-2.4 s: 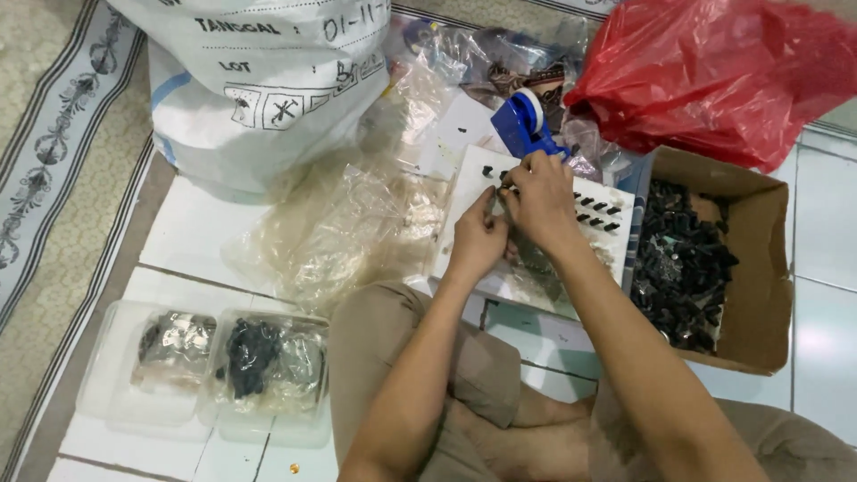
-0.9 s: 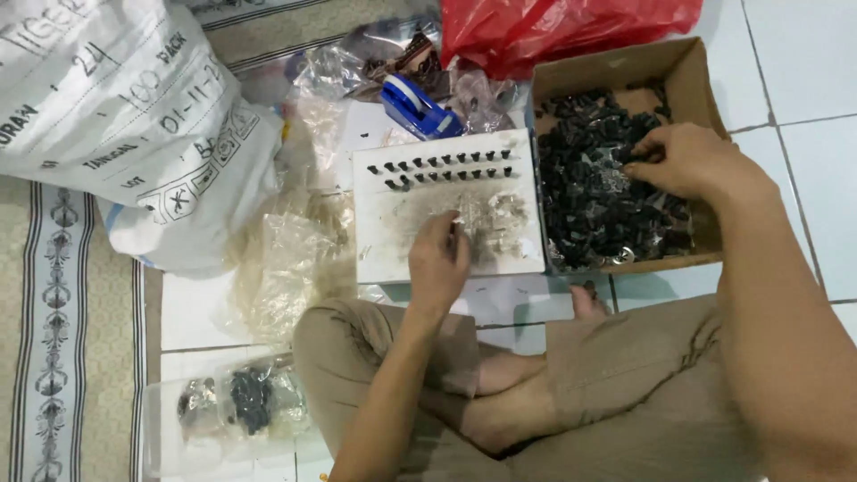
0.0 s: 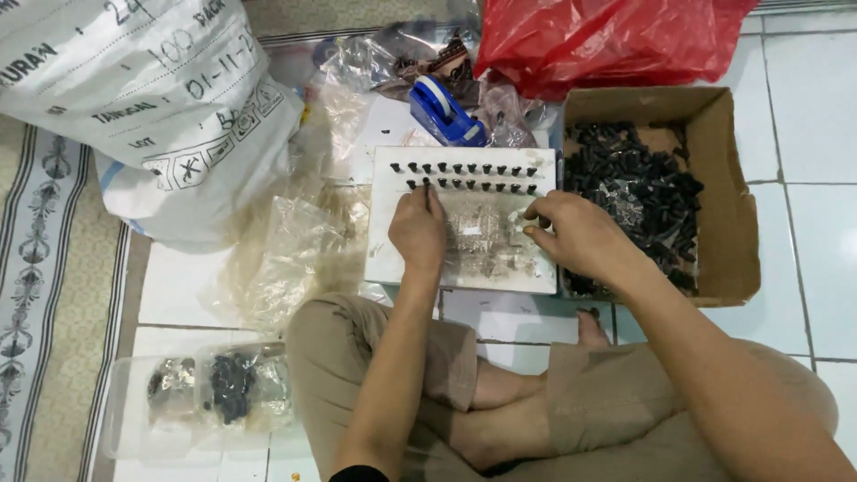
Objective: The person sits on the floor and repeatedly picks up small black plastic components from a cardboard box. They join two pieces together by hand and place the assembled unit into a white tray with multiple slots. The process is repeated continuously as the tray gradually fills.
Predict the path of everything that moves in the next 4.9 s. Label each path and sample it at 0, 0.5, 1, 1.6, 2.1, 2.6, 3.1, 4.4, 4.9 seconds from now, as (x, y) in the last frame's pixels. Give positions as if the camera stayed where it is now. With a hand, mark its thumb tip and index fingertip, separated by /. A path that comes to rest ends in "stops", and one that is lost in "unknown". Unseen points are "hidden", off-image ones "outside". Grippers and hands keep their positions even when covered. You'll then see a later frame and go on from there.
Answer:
small black plastic connector: (426, 182) (431, 176) (431, 176) (430, 178) (448, 206) (486, 230) (482, 233) (439, 206) (430, 189)
left hand: (430, 192)/(425, 189) (485, 216)/(491, 212) (485, 210)/(491, 202) (434, 190)/(424, 176) (454, 213)/(452, 200) (479, 237)/(479, 223) (476, 235)/(476, 222) (436, 210)/(437, 202) (429, 218)/(420, 196)
right hand: (533, 231)/(532, 221) (499, 224)/(495, 212) (489, 207)/(486, 208) (496, 210)/(493, 205) (505, 209)/(500, 204) (500, 229)/(493, 225) (495, 232)/(490, 229) (448, 205)/(445, 194) (438, 185)/(438, 180)

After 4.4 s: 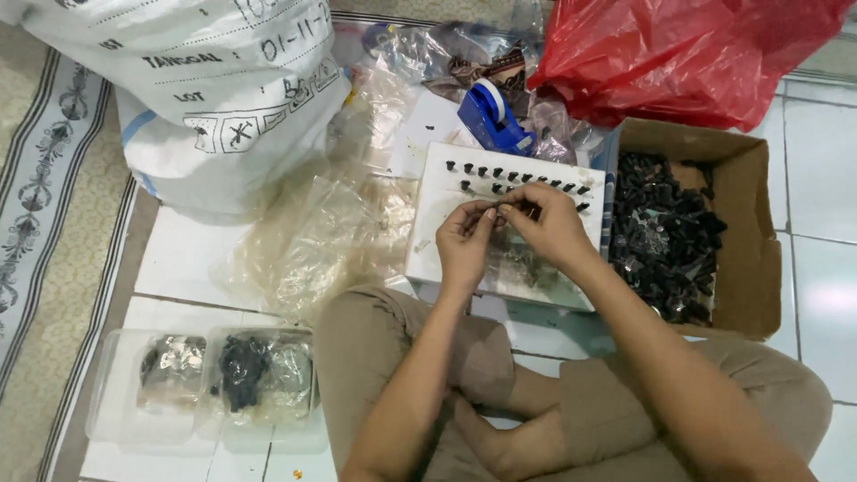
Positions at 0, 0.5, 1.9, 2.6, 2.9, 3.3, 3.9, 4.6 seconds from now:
small black plastic connector: (497, 208) (481, 189) (489, 189) stops
small black plastic connector: hidden hidden hidden hidden (653, 229) (612, 227) (524, 223) (507, 213)
left hand: (490, 211)/(492, 203) (484, 219)/(473, 195) (635, 267)/(643, 255) (651, 239)/(658, 226) (661, 242)/(660, 230) (666, 240)/(660, 230) (523, 228)/(526, 216) (505, 217)/(506, 202)
right hand: (505, 208)/(502, 197) (488, 187)/(488, 182) (674, 246)/(674, 239) (652, 237)/(645, 231) (671, 230)/(662, 226) (672, 230)/(668, 227) (565, 214)/(560, 188) (518, 223)/(507, 191)

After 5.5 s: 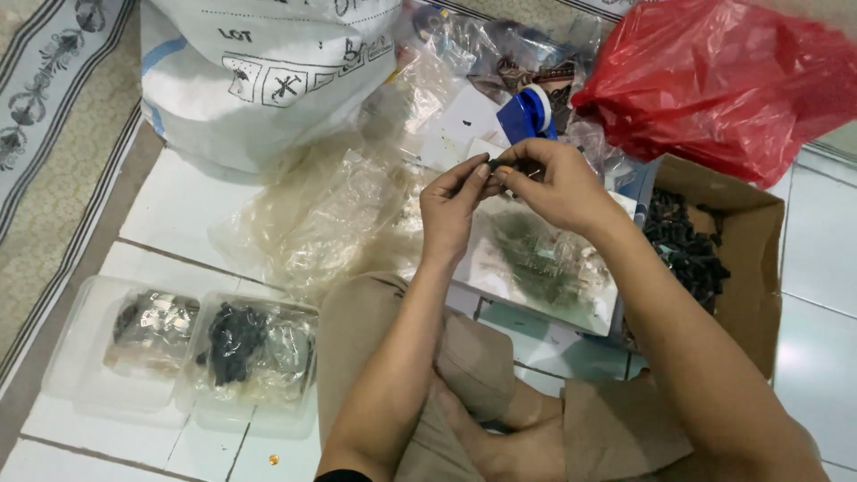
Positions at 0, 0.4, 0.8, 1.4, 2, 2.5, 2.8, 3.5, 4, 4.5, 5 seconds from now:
small black plastic connector: (493, 165) (491, 175) (492, 188) (495, 185) (509, 188) stops
small black plastic connector: hidden hidden hidden hidden hidden hidden hidden hidden hidden (691, 270) (593, 261)
left hand: (486, 168)/(486, 156) (472, 192)/(471, 175) (484, 204)/(485, 185) (491, 206)/(486, 184) (531, 213)/(535, 198) (672, 291)/(671, 281) (676, 276)/(672, 267) (680, 264)/(669, 259) (667, 279)/(655, 275) (706, 272)/(701, 269) (593, 265)/(594, 256)
right hand: (502, 179)/(497, 164) (496, 181)/(497, 171) (498, 190)/(501, 184) (499, 193)/(503, 180) (685, 250)/(696, 238) (676, 288)/(679, 285) (696, 289)/(683, 284) (689, 266)/(685, 265) (687, 282)/(675, 289) (701, 262)/(691, 262) (667, 274)/(656, 270)

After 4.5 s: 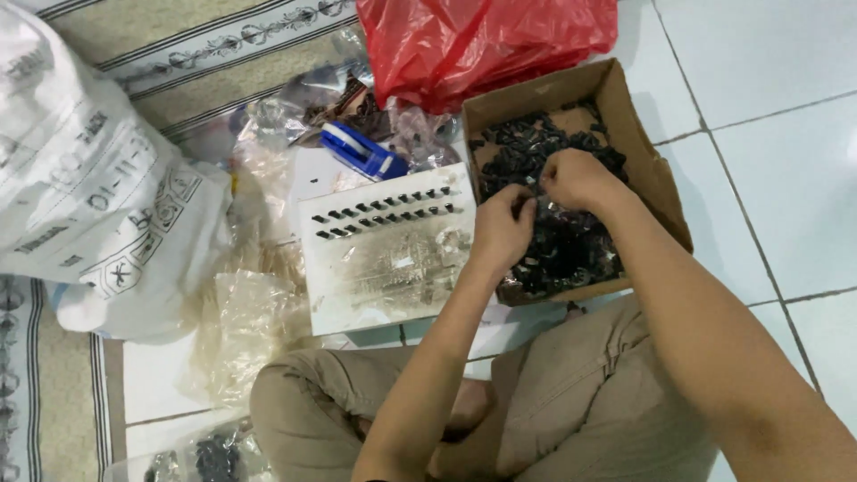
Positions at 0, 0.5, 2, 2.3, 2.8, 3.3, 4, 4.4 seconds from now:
small black plastic connector: (521, 204) (417, 255) (426, 241) (460, 221) stops
left hand: (529, 200)/(533, 195) (415, 260)/(419, 249) (426, 245)/(426, 234) (449, 257)/(442, 226) (465, 265)/(451, 228) (457, 264)/(447, 229) (538, 245)/(540, 240) (537, 235)/(537, 229)
right hand: (542, 183)/(545, 184) (447, 244)/(441, 244) (431, 252)/(428, 239) (469, 225)/(463, 214) (463, 228)/(460, 220) (478, 213)/(472, 199) (578, 226)/(587, 227) (568, 218)/(574, 218)

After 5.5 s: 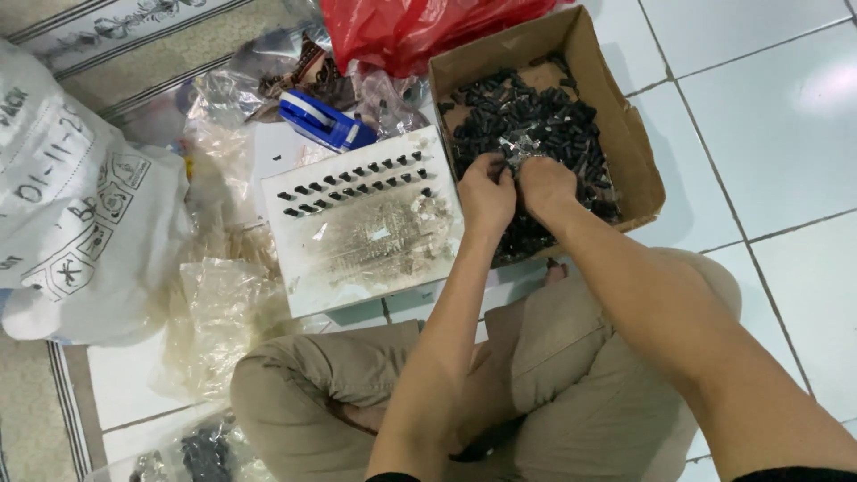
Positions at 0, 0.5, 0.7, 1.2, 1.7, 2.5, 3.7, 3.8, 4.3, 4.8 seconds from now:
small black plastic connector: (497, 166) (433, 202) (394, 227) (388, 223) (396, 224) (409, 226) (417, 189) stops
left hand: (505, 170)/(502, 157) (431, 209)/(431, 193) (390, 237)/(387, 220) (384, 231)/(379, 220) (392, 228)/(387, 218) (404, 232)/(403, 223) (429, 228)/(410, 191) (430, 229)/(412, 193) (432, 231)/(414, 195) (433, 239)/(418, 201)
right hand: (536, 179)/(533, 186) (482, 165)/(476, 161) (413, 214)/(408, 210) (402, 218)/(398, 215) (405, 223)/(403, 221) (418, 224)/(413, 224) (425, 185)/(433, 182) (428, 185)/(433, 183) (432, 191)/(427, 181) (444, 175)/(444, 162)

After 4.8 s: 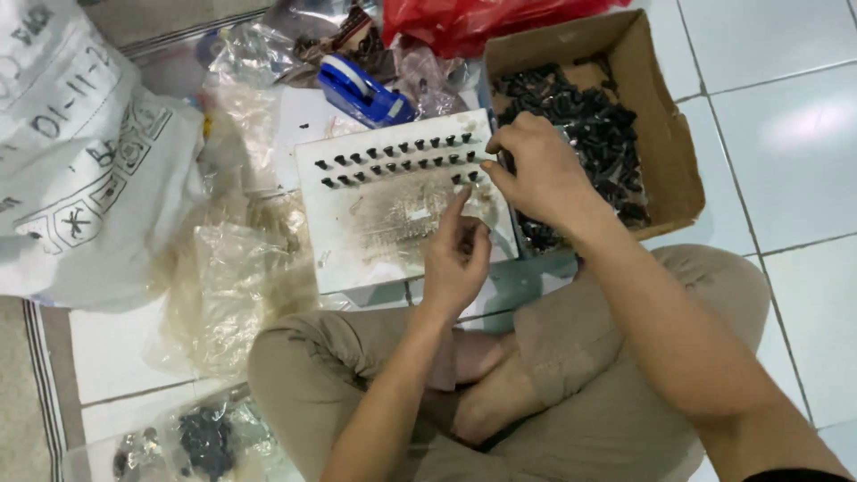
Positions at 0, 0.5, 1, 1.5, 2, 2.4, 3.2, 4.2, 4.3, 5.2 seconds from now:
small black plastic connector: hidden hidden hidden hidden hidden hidden (423, 207) (438, 191) (439, 193) (450, 199)
left hand: (478, 229)/(467, 189) (576, 184)/(586, 170) (566, 167)/(571, 163) (568, 156)/(567, 152) (567, 160)/(567, 154) (572, 156)/(573, 158) (423, 215)/(423, 202) (438, 195)/(437, 181) (437, 196)/(436, 182) (445, 204)/(446, 184)
right hand: (491, 167)/(493, 154) (619, 171)/(614, 162) (600, 165)/(598, 171) (585, 150)/(582, 150) (574, 154)/(582, 160) (582, 145)/(586, 146) (455, 184)/(447, 184) (449, 185)/(446, 186) (448, 191)/(445, 191) (462, 198)/(457, 189)

